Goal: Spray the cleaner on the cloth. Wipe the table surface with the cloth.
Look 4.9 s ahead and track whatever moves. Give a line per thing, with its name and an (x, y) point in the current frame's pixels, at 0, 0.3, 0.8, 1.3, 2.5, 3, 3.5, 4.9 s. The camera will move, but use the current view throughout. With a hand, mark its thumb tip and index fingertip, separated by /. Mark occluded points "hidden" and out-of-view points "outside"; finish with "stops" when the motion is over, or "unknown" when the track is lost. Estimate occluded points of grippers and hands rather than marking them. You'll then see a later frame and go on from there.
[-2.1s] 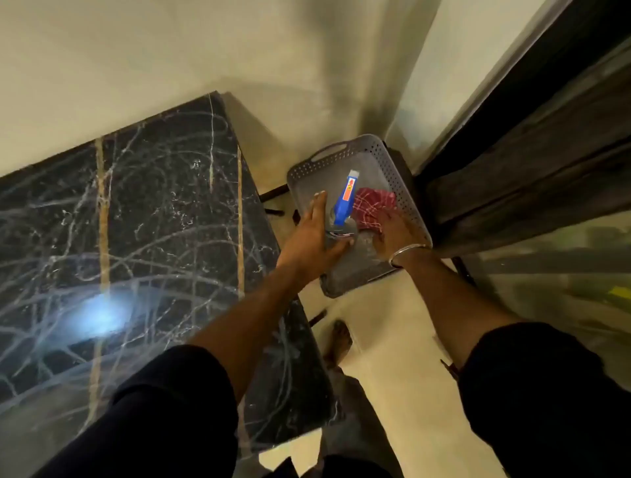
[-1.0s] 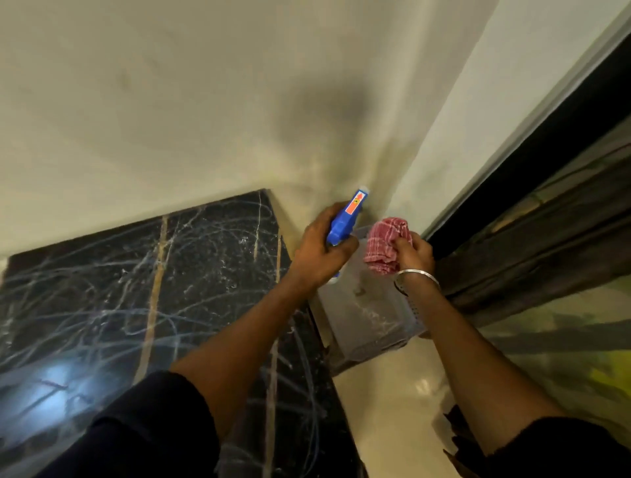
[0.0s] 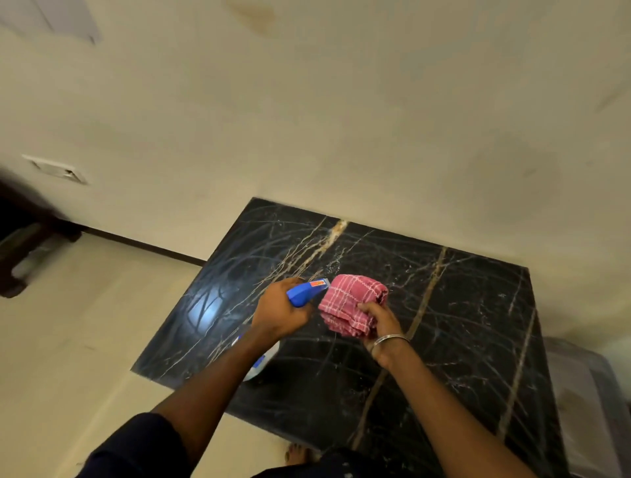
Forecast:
clear spray bottle with blue nozzle: (299, 295) (300, 297) (301, 295) (285, 284) (195, 221) (205, 226) (205, 235) (212, 236)
red checked cloth: (352, 305) (346, 295) (349, 298) (335, 285) (248, 223) (239, 236) (245, 220) (267, 219)
left hand: (312, 303)/(308, 302) (311, 306)/(306, 305) (320, 305)/(316, 302) (296, 295)/(290, 294) (210, 217)/(205, 219) (214, 227)/(206, 231) (211, 232)/(204, 241) (220, 234)/(212, 242)
right hand: (354, 308)/(355, 296) (346, 299)/(344, 289) (351, 302)/(350, 291) (337, 288)/(336, 278) (252, 236)/(243, 227) (241, 256)/(237, 247) (241, 235)/(237, 221) (269, 233)/(261, 215)

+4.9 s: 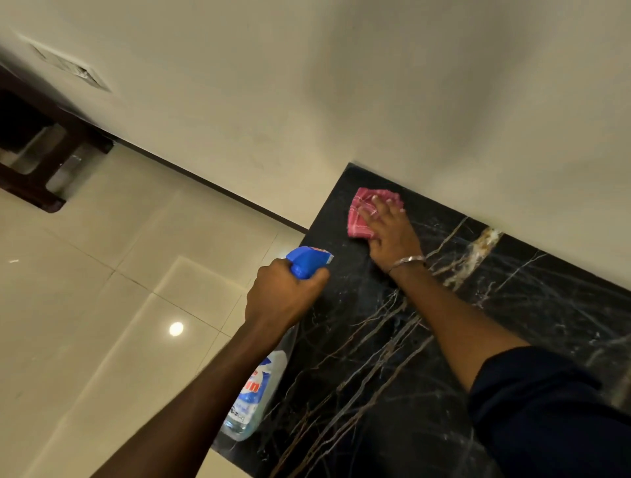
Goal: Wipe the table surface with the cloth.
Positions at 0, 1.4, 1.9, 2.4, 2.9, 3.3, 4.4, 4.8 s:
clear spray bottle with blue nozzle: (306, 264) (297, 279) (302, 277) (286, 305) (272, 313) (261, 319) (228, 345) (231, 348)
red checked cloth: (373, 212) (373, 235) (393, 201) (339, 294) (321, 312) (352, 246) (319, 264) (280, 322)
left hand: (320, 265)/(304, 271) (312, 283)/(300, 289) (317, 279)/(301, 282) (301, 306)/(288, 313) (292, 311)/(276, 321) (277, 321)/(264, 330) (245, 346)/(235, 355) (249, 345)/(237, 351)
right hand: (373, 236)/(364, 205) (373, 261)/(362, 231) (394, 223)/(385, 192) (359, 316)/(330, 289) (332, 339)/(307, 306) (353, 269)/(344, 237) (324, 287)/(309, 258) (289, 347)/(262, 324)

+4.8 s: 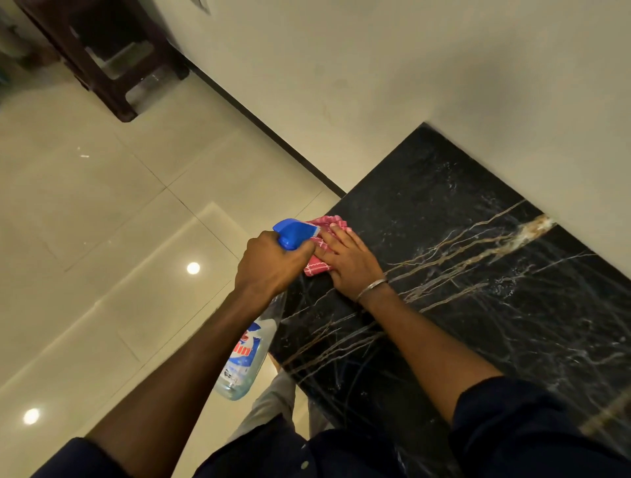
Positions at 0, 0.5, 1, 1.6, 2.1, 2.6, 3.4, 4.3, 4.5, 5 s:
clear spray bottle with blue nozzle: (293, 236) (274, 243) (269, 267) (240, 289) (235, 295) (265, 279) (300, 263) (312, 252) (312, 252) (312, 264)
red checked cloth: (325, 243) (312, 257) (317, 252) (290, 281) (291, 277) (344, 263) (354, 284) (348, 267) (410, 205) (328, 334)
left hand: (310, 235)/(294, 242) (290, 244)/(272, 252) (286, 270)/(270, 279) (254, 297)/(236, 298) (247, 303)/(230, 304) (274, 289)/(258, 286) (310, 274)/(291, 272) (328, 258)/(307, 252) (324, 259)/(306, 254) (323, 275)/(309, 274)
right hand: (327, 267)/(310, 240) (304, 285)/(297, 250) (313, 280)/(304, 246) (288, 314)/(273, 276) (286, 305)/(276, 267) (343, 291)/(335, 258) (355, 317)/(339, 280) (360, 296)/(339, 268) (408, 231)/(403, 201) (333, 375)/(316, 337)

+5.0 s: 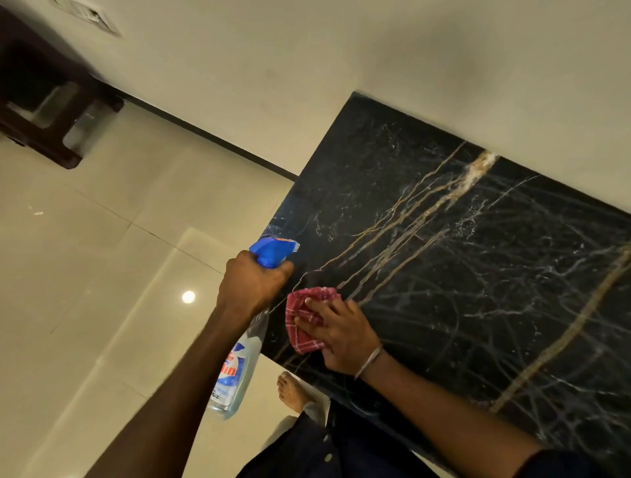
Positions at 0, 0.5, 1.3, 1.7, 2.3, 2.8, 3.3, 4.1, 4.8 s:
clear spray bottle with blue nozzle: (271, 253) (276, 270) (318, 217) (334, 205) (395, 170) (406, 186) (404, 188) (368, 184) (358, 187)
red checked cloth: (311, 317) (322, 302) (367, 246) (393, 199) (428, 214) (448, 230) (450, 231) (456, 145) (439, 176)
left hand: (284, 261)/(272, 264) (289, 278)/(275, 276) (331, 229)/(313, 229) (346, 216)/(333, 218) (416, 185)/(388, 168) (422, 198)/(396, 184) (419, 199)/(390, 187) (382, 192)/(358, 186) (369, 193)/(352, 191)
right hand: (324, 355)/(299, 324) (325, 340)/(311, 303) (363, 276)/(351, 245) (391, 224)/(382, 193) (447, 211)/(429, 206) (470, 234)/(447, 227) (469, 233)/(455, 226) (437, 165)/(446, 139) (431, 196)/(429, 174)

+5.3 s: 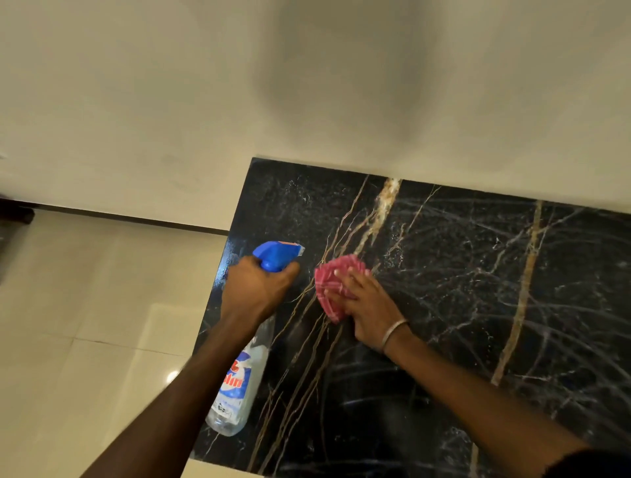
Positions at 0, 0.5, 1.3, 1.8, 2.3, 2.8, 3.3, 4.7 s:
clear spray bottle with blue nozzle: (276, 257) (292, 264) (325, 240) (328, 245) (306, 277) (295, 303) (284, 318) (272, 339)
red checked cloth: (340, 285) (382, 194) (405, 190) (381, 290) (378, 198) (358, 277) (345, 340) (335, 378)
left hand: (290, 261)/(277, 263) (313, 269)/(288, 271) (349, 245)/(318, 244) (347, 252)/(322, 250) (324, 284)/(307, 286) (313, 310)/(287, 306) (301, 329)/(280, 322) (288, 351)/(261, 338)
right hand: (354, 321)/(325, 291) (385, 214)/(371, 188) (398, 217)/(394, 181) (386, 325)/(366, 289) (373, 223)/(364, 192) (357, 301)/(346, 265) (337, 371)/(329, 335) (338, 412)/(320, 378)

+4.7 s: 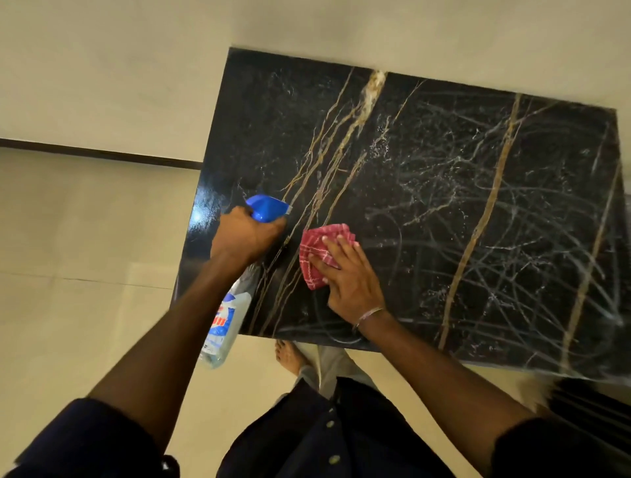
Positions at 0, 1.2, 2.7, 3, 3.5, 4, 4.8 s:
clear spray bottle with blue nozzle: (265, 210) (260, 213) (258, 253) (265, 253) (287, 241) (292, 228) (324, 223)
red checked cloth: (326, 253) (321, 239) (307, 316) (340, 232) (336, 296) (331, 300) (372, 319)
left hand: (282, 217)/(255, 213) (275, 220)/(246, 215) (272, 261)/(247, 256) (278, 262)/(253, 253) (302, 250)/(275, 241) (311, 236)/(281, 232) (339, 235)/(310, 224)
right hand: (329, 283)/(312, 254) (318, 266)/(307, 235) (309, 354)/(292, 319) (337, 255)/(326, 227) (342, 334)/(320, 297) (338, 336)/(312, 299) (371, 364)/(357, 323)

